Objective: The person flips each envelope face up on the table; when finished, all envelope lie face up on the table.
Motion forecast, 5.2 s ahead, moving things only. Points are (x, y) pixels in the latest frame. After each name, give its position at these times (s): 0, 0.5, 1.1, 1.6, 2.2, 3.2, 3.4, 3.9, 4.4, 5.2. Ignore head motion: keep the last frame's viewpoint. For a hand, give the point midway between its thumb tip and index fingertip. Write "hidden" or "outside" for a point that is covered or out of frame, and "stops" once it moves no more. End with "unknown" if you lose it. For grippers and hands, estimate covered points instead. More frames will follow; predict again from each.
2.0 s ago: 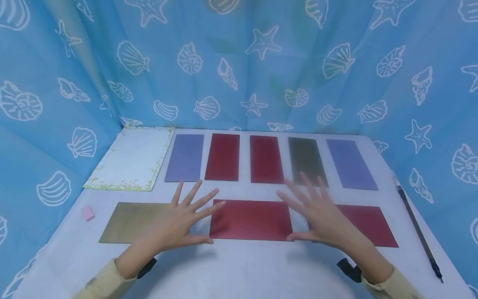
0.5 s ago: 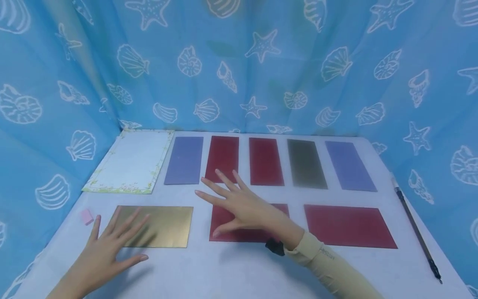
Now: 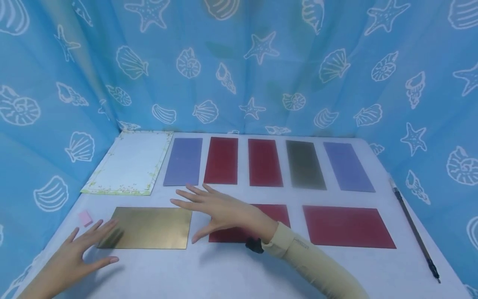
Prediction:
left hand: (129, 234) (124, 230) (126, 231) (124, 234) (119, 233) (106, 227) (103, 225) (98, 221) (105, 213) (119, 210)
right hand: (189, 217) (178, 228) (182, 232) (183, 234) (185, 234) (188, 224) (187, 219) (187, 207) (188, 203) (190, 202)

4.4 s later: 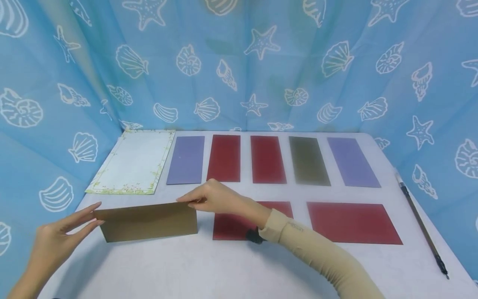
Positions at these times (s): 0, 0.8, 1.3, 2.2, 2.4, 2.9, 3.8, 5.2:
gold envelope: (148, 222) (154, 223) (158, 225) stops
left hand: (109, 213) (123, 210) (133, 209) (133, 212) (135, 223) (140, 239) (143, 232) (213, 232)
right hand: (191, 202) (193, 201) (195, 204) (197, 209) (198, 221) (200, 241) (202, 234) (256, 225)

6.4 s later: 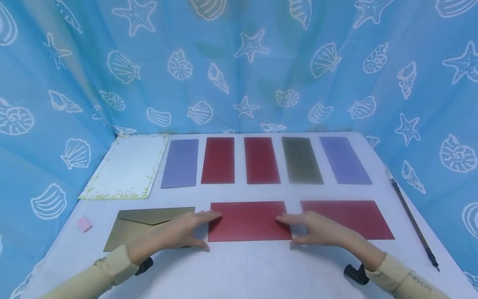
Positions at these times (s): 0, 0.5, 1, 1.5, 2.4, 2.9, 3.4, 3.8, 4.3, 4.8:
left hand: (220, 228) (222, 226) (220, 224) (216, 219) (214, 207) (218, 201) (220, 196) (222, 200) stops
right hand: (285, 230) (286, 230) (286, 226) (288, 216) (294, 205) (290, 199) (284, 196) (280, 204) (279, 208) (279, 208)

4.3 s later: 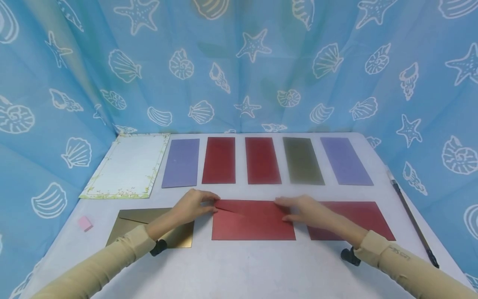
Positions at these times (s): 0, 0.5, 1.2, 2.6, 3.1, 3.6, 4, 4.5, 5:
left hand: (223, 203) (223, 203) (224, 227) (239, 229) (261, 235) (283, 246) (299, 249) (312, 236) (320, 227)
right hand: (280, 209) (280, 209) (287, 227) (297, 226) (314, 225) (334, 227) (346, 226) (358, 226) (369, 224)

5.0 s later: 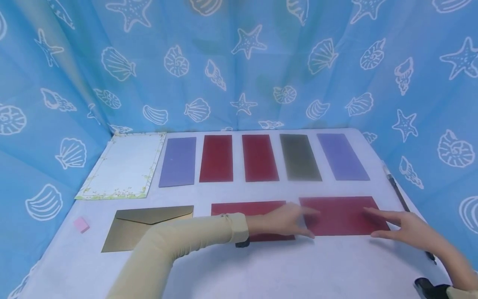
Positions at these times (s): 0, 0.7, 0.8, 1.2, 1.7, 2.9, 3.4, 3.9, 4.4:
red envelope: (344, 216) (344, 216) (344, 216) (343, 217) (349, 214) (356, 218) (352, 217) (351, 217) (346, 218)
left hand: (317, 223) (317, 222) (317, 222) (317, 226) (321, 219) (323, 204) (319, 200) (317, 197) (311, 196)
right hand: (365, 219) (366, 221) (366, 221) (366, 222) (380, 216) (391, 209) (381, 203) (382, 197) (381, 210)

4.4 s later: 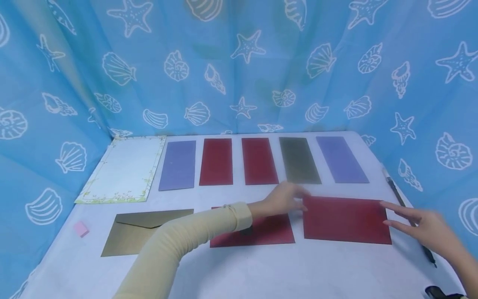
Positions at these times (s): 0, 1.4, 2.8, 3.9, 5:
left hand: (310, 199) (314, 219) (323, 203) (339, 178) (336, 180)
right hand: (380, 212) (375, 228) (378, 201) (364, 168) (361, 174)

